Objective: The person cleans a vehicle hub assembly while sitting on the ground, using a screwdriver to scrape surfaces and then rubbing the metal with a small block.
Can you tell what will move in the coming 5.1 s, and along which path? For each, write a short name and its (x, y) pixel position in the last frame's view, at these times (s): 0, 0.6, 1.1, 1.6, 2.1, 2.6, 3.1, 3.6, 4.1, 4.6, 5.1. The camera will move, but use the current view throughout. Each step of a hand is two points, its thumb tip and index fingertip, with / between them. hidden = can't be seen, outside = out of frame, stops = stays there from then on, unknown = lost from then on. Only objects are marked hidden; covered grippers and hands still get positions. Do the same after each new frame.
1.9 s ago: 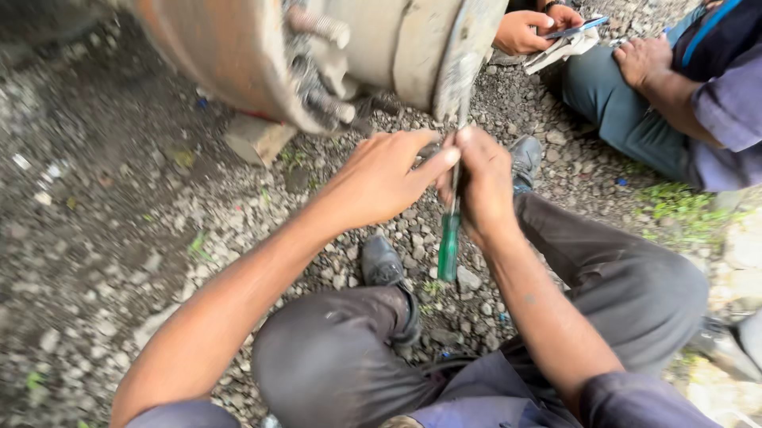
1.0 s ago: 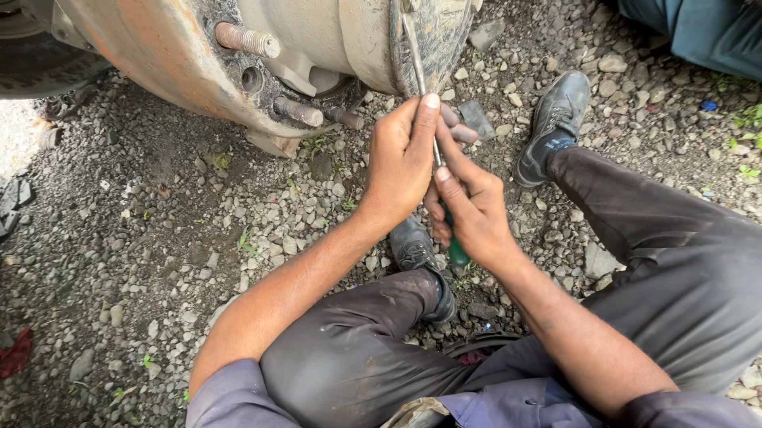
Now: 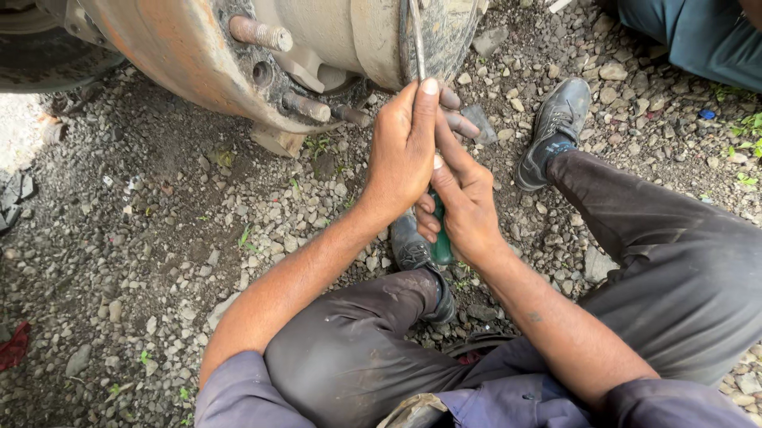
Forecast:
left hand: (428, 81)/(452, 104) (429, 84)/(447, 116) (430, 83)/(451, 111) (429, 84)/(453, 115) (422, 80)/(439, 119) (417, 78)/(443, 116) (420, 81)/(443, 122) (416, 78)/(440, 119) (417, 79)/(441, 116) (415, 71)/(441, 115) (416, 30)/(447, 80)
right hand: (431, 159)/(432, 109) (429, 164)/(429, 116) (428, 164)/(432, 118) (428, 161)/(434, 115) (432, 167)/(434, 121) (423, 168)/(431, 117) (425, 169)/(432, 115) (425, 167)/(432, 117) (424, 168)/(431, 117) (419, 170)/(424, 115) (447, 168)/(426, 74)

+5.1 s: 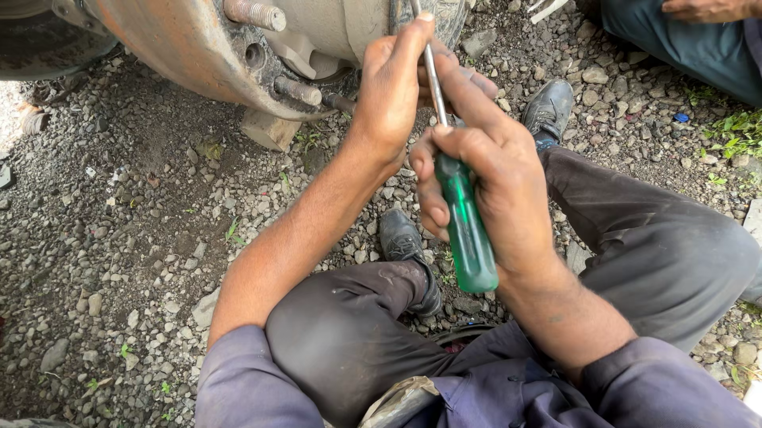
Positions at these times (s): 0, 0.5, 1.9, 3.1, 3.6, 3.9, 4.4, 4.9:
green-handled screwdriver: (442, 121) (430, 117) (427, 129) (439, 122) (432, 120) (446, 111) (447, 114) (440, 121)
left hand: (419, 20)/(446, 69) (415, 12)/(438, 61) (423, 35)/(439, 87) (433, 56)/(455, 62) (428, 47)/(449, 58) (430, 48)/(453, 61) (433, 47)/(456, 57) (433, 47)/(457, 55)
right hand: (447, 141)/(428, 58) (435, 129)/(426, 41) (428, 144)/(425, 75) (441, 112)/(438, 66) (435, 118)/(429, 77) (445, 91)/(436, 50) (450, 95)/(441, 54) (442, 107)/(436, 68)

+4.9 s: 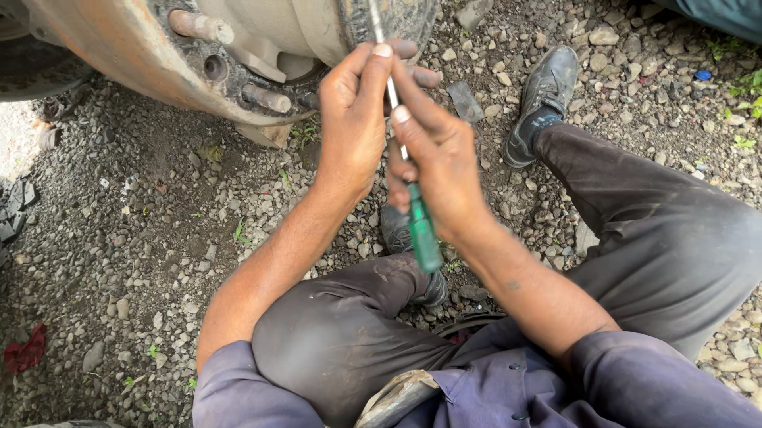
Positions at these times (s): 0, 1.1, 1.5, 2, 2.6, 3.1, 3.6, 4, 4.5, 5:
left hand: (379, 47)/(413, 49) (380, 58)/(417, 60) (373, 53)/(412, 61) (377, 53)/(413, 60) (375, 48)/(413, 62) (373, 53)/(412, 63) (381, 50)/(410, 72) (374, 54)/(409, 55) (378, 50)/(410, 68) (385, 66)/(418, 82)
right hand: (395, 116)/(390, 67) (393, 109)/(384, 58) (396, 120)/(388, 69) (389, 112)/(380, 56) (394, 112)/(391, 57) (390, 112)/(387, 60) (392, 110)/(392, 54) (389, 112)/(388, 60) (393, 111)/(394, 54) (394, 132)/(395, 86)

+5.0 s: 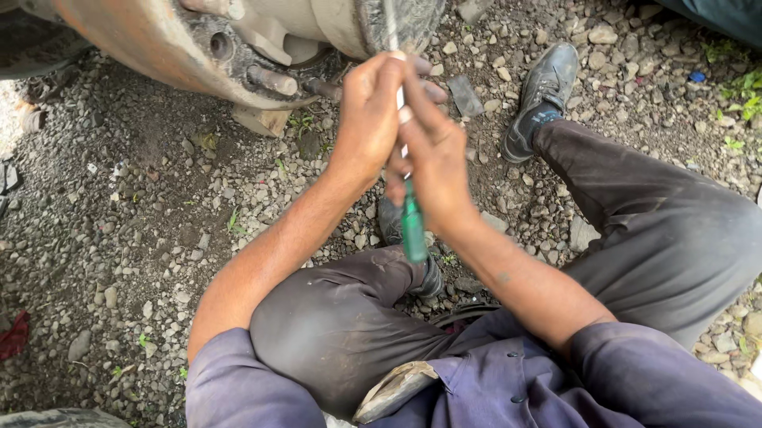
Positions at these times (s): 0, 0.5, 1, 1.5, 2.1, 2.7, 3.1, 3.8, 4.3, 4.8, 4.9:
green-handled screwdriver: (401, 121) (391, 129) (407, 109) (397, 120) (394, 120) (406, 114) (396, 123) (415, 107) (433, 108) (444, 131) (464, 156)
left hand: (395, 46)/(426, 65) (387, 46)/(432, 74) (390, 53)/(417, 89) (386, 58)/(420, 72) (384, 58)/(419, 70) (387, 55)/(417, 78) (384, 56)/(418, 68) (387, 63)/(416, 75) (373, 53)/(388, 73) (370, 49)/(384, 61) (370, 47)/(383, 61)
right hand: (401, 114)/(403, 68) (392, 107)/(395, 59) (404, 97)/(408, 43) (399, 122)/(405, 76) (394, 116)/(400, 69) (402, 103)/(407, 52) (398, 117)/(402, 66) (413, 97)/(422, 46) (434, 99)/(440, 59) (440, 126)/(434, 129) (460, 148)/(463, 148)

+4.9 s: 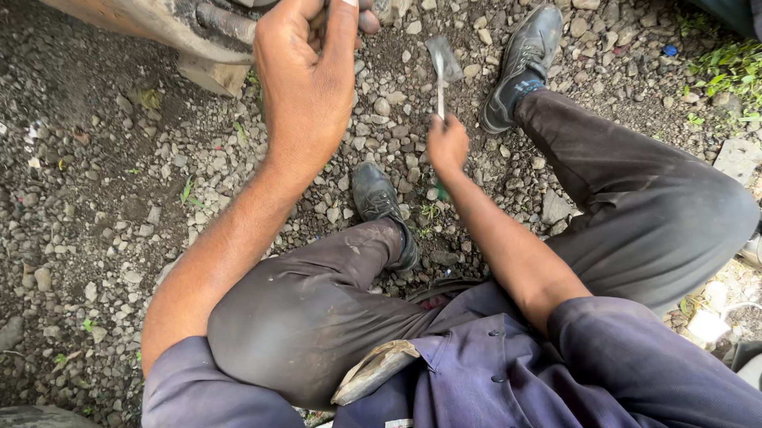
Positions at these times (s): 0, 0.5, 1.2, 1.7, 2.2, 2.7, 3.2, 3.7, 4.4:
green-handled screwdriver: (442, 126) (457, 174) stops
small gray sanding pad: (444, 59) (444, 59) (424, 40) (408, 38) (201, 36) outside outside outside outside
left hand: outside/(365, 12) outside (401, 104)/(406, 111) (410, 79)/(395, 32) (372, 30)/(380, 34) (355, 47)/(363, 47) (404, 151)/(377, 162) (408, 159)/(385, 168) (412, 179)/(394, 182)
right hand: (437, 117)/(440, 117) (455, 106)/(463, 95) (450, 69)/(463, 49) (447, 31)/(457, 37) (410, 21)/outside outside (376, 5)/outside (378, 9)/outside outside

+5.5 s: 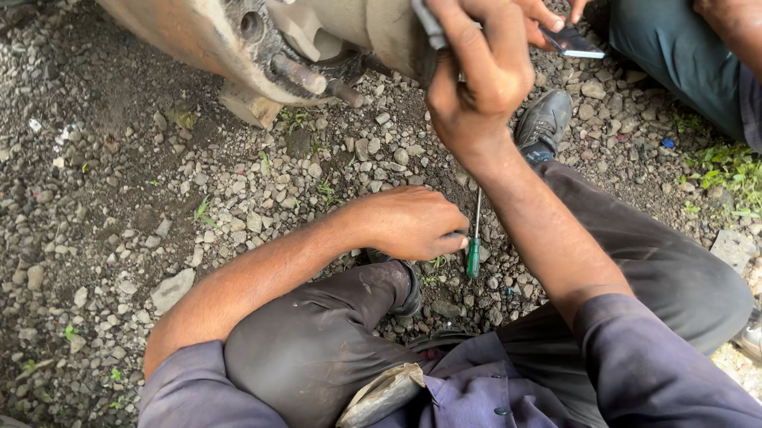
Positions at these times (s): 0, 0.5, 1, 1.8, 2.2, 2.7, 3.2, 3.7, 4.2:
small gray sanding pad: (430, 24) (440, 77) (440, 70) (441, 61) (443, 63) (472, 47) (483, 39) (494, 32) (505, 25)
left hand: (460, 246)/(438, 242) (458, 242)/(439, 238) (460, 244)/(437, 240) (465, 255)/(444, 246) (511, 196)/(517, 186) (441, 108)/(463, 68) (442, 107)/(477, 59) (444, 90)/(465, 63) (436, 85)/(468, 45)
right hand: (456, 31)/outside (426, 96)/(400, 64) (446, 95)/(428, 68) (463, 83)/(455, 47) (462, 80)/(461, 49) (473, 77)/(474, 40) (458, 72)/(465, 59) (457, 80)/(463, 62) (483, 59)/(482, 25)

